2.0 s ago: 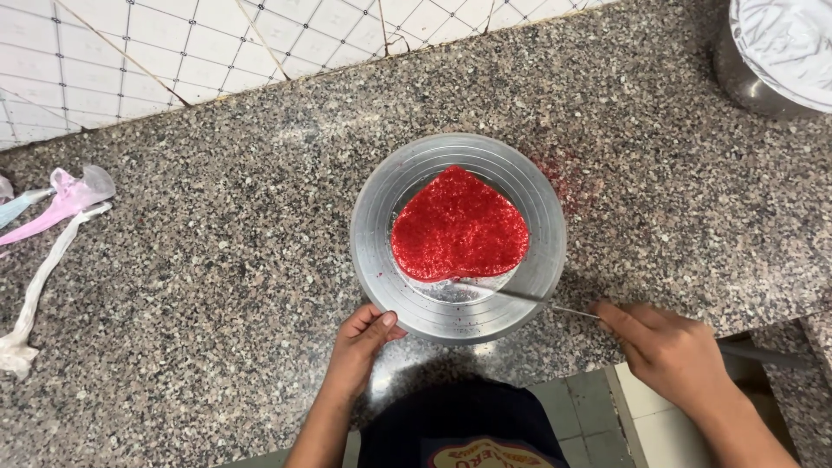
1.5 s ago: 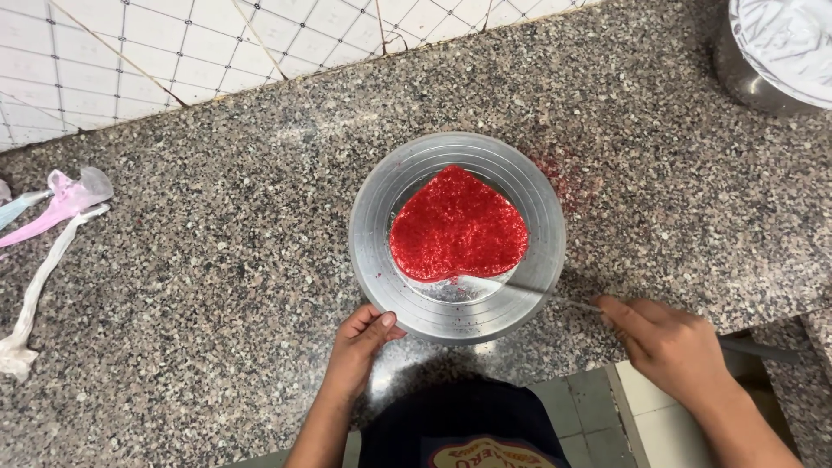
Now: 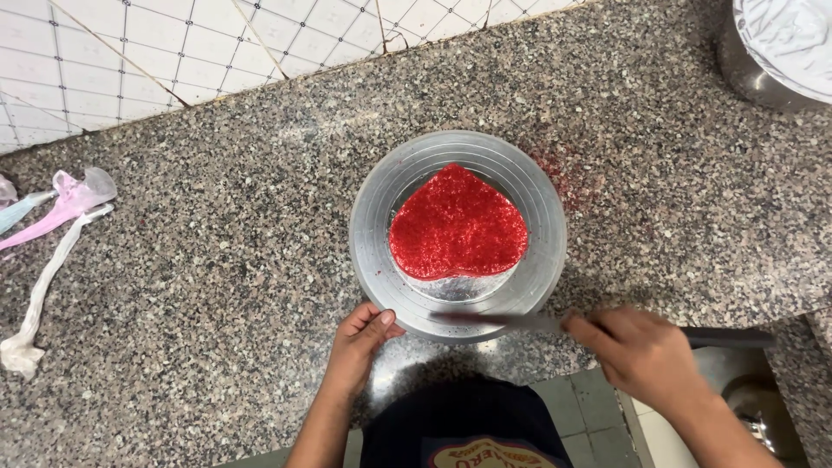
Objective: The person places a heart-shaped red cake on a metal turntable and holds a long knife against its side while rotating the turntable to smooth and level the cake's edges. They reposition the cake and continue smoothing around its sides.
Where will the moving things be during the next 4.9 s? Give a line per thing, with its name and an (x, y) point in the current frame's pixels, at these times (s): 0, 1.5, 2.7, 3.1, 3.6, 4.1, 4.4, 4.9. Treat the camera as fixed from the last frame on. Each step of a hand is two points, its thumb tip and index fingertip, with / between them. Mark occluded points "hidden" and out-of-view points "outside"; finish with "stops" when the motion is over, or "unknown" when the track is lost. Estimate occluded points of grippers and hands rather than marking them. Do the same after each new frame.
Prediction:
long palette knife with black handle: (598, 328) (601, 319) (624, 331) (607, 315) (579, 308) (618, 249) (590, 221) (540, 267)
round metal cake turntable: (458, 237) (457, 236) (456, 239) (463, 234) (461, 238) (475, 240) (469, 251) (458, 249)
heart-shaped red cake: (458, 226) (458, 226) (454, 230) (460, 221) (461, 223) (477, 223) (472, 231) (459, 236)
left hand: (387, 314)/(398, 310) (378, 308)/(391, 309) (390, 321)/(401, 314) (379, 299)/(388, 297) (368, 298)/(378, 291) (389, 298)/(375, 281) (417, 291)/(403, 263) (385, 298)/(362, 270)
right hand: (602, 327)/(573, 313) (609, 323)/(591, 304) (624, 351)/(619, 325) (593, 361)/(586, 322) (569, 366)/(577, 322) (587, 292)/(574, 288) (564, 261)/(569, 226) (556, 329)/(570, 278)

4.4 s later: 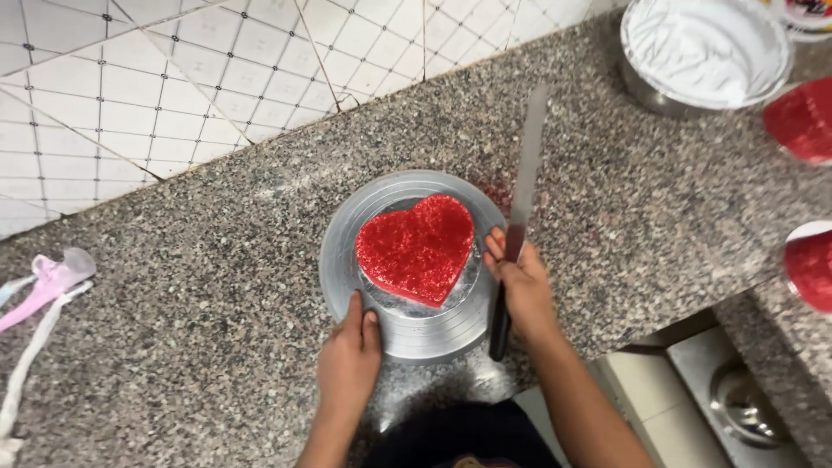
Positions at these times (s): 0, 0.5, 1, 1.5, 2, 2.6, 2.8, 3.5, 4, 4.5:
long palette knife with black handle: (519, 224) (465, 265) (420, 303) (415, 310) (419, 303) (429, 297) (433, 294) (450, 285) (464, 281) (454, 291)
round metal cake turntable: (416, 266) (405, 266) (399, 270) (398, 268) stops
heart-shaped red cake: (416, 248) (401, 253) (383, 248) stops
left hand: (371, 310)/(356, 287) (343, 322)/(319, 300) (336, 324)/(326, 305) (334, 321)/(329, 305) (332, 319)/(330, 306) stops
right hand: (504, 263)/(503, 232) (489, 319)/(488, 269) (442, 349)/(423, 304) (433, 352)/(417, 307) (432, 342)/(421, 299) (436, 339)/(428, 294) (440, 336)/(431, 291) (451, 325)/(450, 283) (459, 325)/(462, 284) (455, 333)/(456, 290)

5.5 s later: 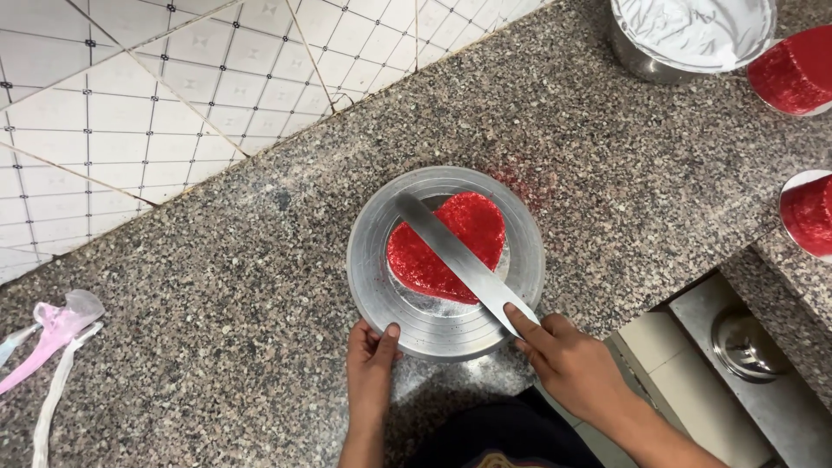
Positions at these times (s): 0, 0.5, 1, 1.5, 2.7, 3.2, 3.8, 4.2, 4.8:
long palette knife with black handle: (507, 309) (500, 313) (493, 322) (499, 309) (604, 329) (539, 296) (519, 291) (552, 277) (518, 292)
round metal cake turntable: (446, 263) (447, 263) (446, 263) (447, 263) (441, 258) (432, 258) stops
heart-shaped red cake: (449, 248) (449, 248) (449, 248) (449, 248) (449, 243) (433, 242) (430, 243) (429, 240) (425, 245)
left hand: (393, 327)/(386, 319) (393, 329)/(387, 319) (394, 327)/(389, 318) (395, 328)/(390, 318) (389, 326)/(387, 321) (371, 333)/(377, 334) (362, 330)/(369, 325) (392, 347)/(401, 343) (359, 327)/(367, 322)
right hand: (521, 348)/(507, 304) (515, 352)/(499, 310) (509, 359)/(488, 316) (514, 352)/(497, 305) (598, 343)/(600, 323) (547, 324)/(544, 291) (523, 316)/(521, 282) (555, 304)/(555, 268) (527, 319)/(526, 277)

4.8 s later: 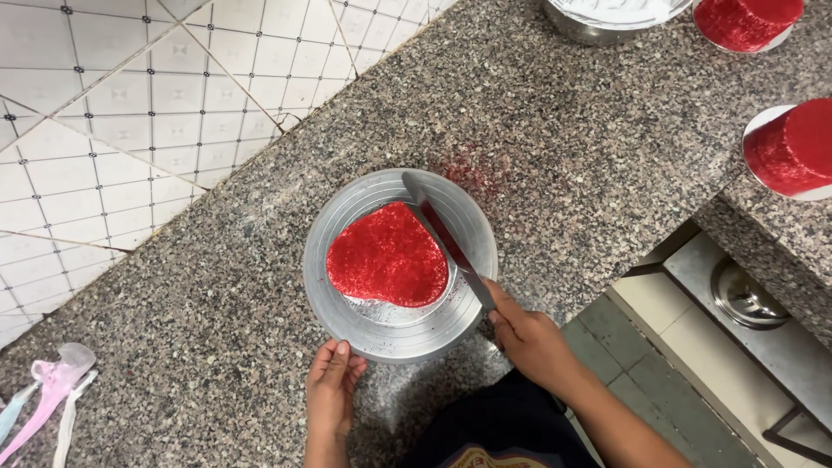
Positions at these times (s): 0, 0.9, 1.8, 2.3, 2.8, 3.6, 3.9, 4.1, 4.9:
long palette knife with black handle: (480, 291) (472, 292) (509, 281) (551, 343) (533, 369) (527, 347) (523, 340) (517, 341) (505, 323)
left hand: (340, 347)/(349, 340) (325, 339)/(333, 335) (335, 346)/(342, 335) (341, 348)/(345, 339) (356, 354)/(360, 347) stops
right hand: (492, 317)/(485, 275) (481, 315)/(477, 275) (513, 328)/(510, 279) (556, 355)/(548, 343) (537, 390)/(531, 340) (532, 370)/(528, 327) (530, 361)/(529, 315) (523, 359)/(519, 315) (509, 339)/(507, 301)

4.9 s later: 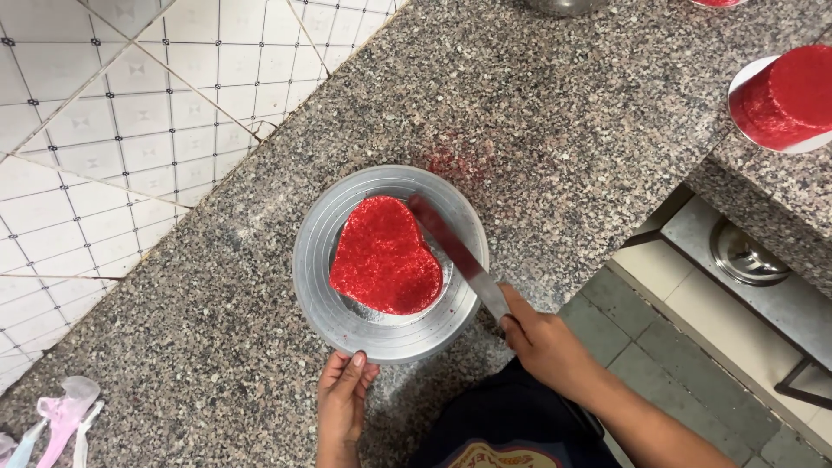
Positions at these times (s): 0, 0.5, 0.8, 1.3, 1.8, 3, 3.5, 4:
long palette knife with black handle: (498, 308) (498, 300) (510, 287) (513, 308) (508, 314) (517, 300) (517, 297) (567, 311)
left hand: (356, 356)/(360, 348) (351, 357)/(358, 351) (350, 356)/(357, 349) (340, 349)/(349, 351) (336, 347)/(347, 350) (359, 357)/(368, 350) (342, 353)/(350, 345) (351, 357)/(348, 344)
right hand: (504, 324)/(498, 286) (504, 320)/(502, 278) (515, 308)/(520, 270) (519, 327)/(513, 283) (514, 332)/(509, 293) (520, 322)/(526, 284) (520, 324)/(521, 285) (568, 329)/(571, 302)

